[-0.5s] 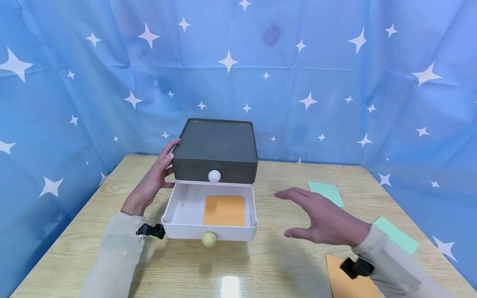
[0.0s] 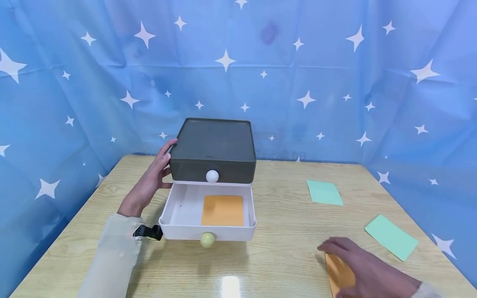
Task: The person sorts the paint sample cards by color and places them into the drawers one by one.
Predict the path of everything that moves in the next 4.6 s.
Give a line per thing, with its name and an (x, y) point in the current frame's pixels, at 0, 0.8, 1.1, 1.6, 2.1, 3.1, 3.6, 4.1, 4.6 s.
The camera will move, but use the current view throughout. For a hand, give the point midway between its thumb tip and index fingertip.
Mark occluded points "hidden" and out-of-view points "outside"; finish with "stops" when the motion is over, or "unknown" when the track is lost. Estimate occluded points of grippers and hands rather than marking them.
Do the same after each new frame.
orange paint sample card: (346, 276) (337, 272) (325, 264) (309, 252) (302, 243) (279, 219) (272, 210) (250, 208) (235, 208)
right hand: (330, 269) (335, 279) (323, 271) (309, 261) (303, 254) (282, 228) (275, 220) (255, 218) (239, 216)

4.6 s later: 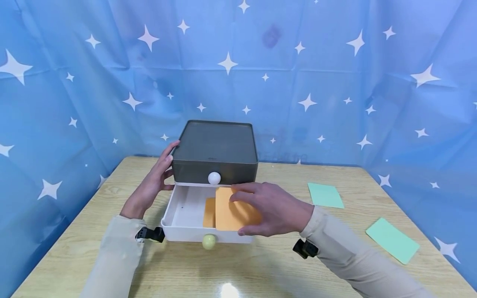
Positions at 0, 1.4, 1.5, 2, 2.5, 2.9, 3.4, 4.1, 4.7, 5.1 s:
orange paint sample card: (238, 209) (226, 211) (226, 211) (226, 211) (226, 211) (226, 211) hidden hidden hidden hidden
white drawer with green knob: (210, 217) (210, 217) (210, 217) (210, 216) (211, 209) (213, 199) (214, 193) stops
olive green drawer with dark knob: hidden hidden hidden hidden hidden hidden (211, 210) (212, 210) (214, 214) (213, 223)
right hand: (241, 218) (220, 248) (221, 247) (218, 241) (219, 232) (217, 214) (219, 202) (217, 217) (221, 224) (221, 242)

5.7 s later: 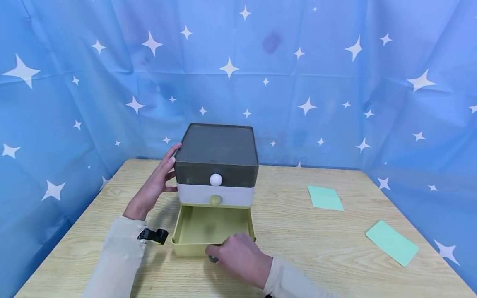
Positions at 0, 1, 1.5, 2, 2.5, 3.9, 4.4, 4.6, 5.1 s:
mint green paint sample card: (326, 198) (326, 198) (326, 198) (325, 198) (319, 198) (255, 230) (235, 234) (233, 232) (227, 228)
right hand: (226, 256) (291, 205) (326, 198) (327, 198) (323, 197) (263, 237) (244, 239) (242, 238) (241, 234)

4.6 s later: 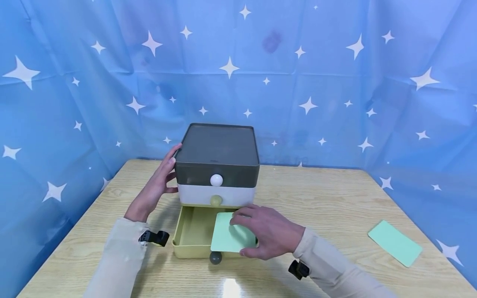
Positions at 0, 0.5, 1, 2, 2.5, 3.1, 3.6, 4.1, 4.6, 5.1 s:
mint green paint sample card: (394, 243) (394, 243) (394, 243) (394, 243) (394, 243) (388, 242) (387, 240) (367, 234) (335, 229) (305, 221)
right hand: (243, 239) (242, 235) (261, 227) (367, 234) (393, 237) (392, 235) (388, 235) (368, 233) (335, 231) (306, 226)

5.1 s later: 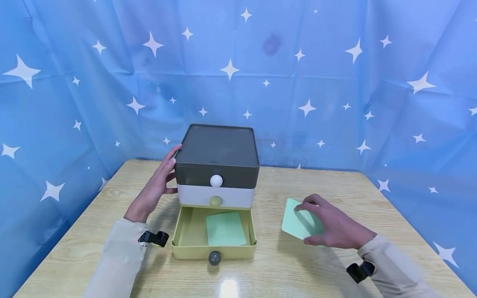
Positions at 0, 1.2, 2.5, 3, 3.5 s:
mint green paint sample card: (305, 221) (241, 232) (227, 226) stops
right hand: (305, 227) (246, 242) (225, 252) (223, 271) (224, 250)

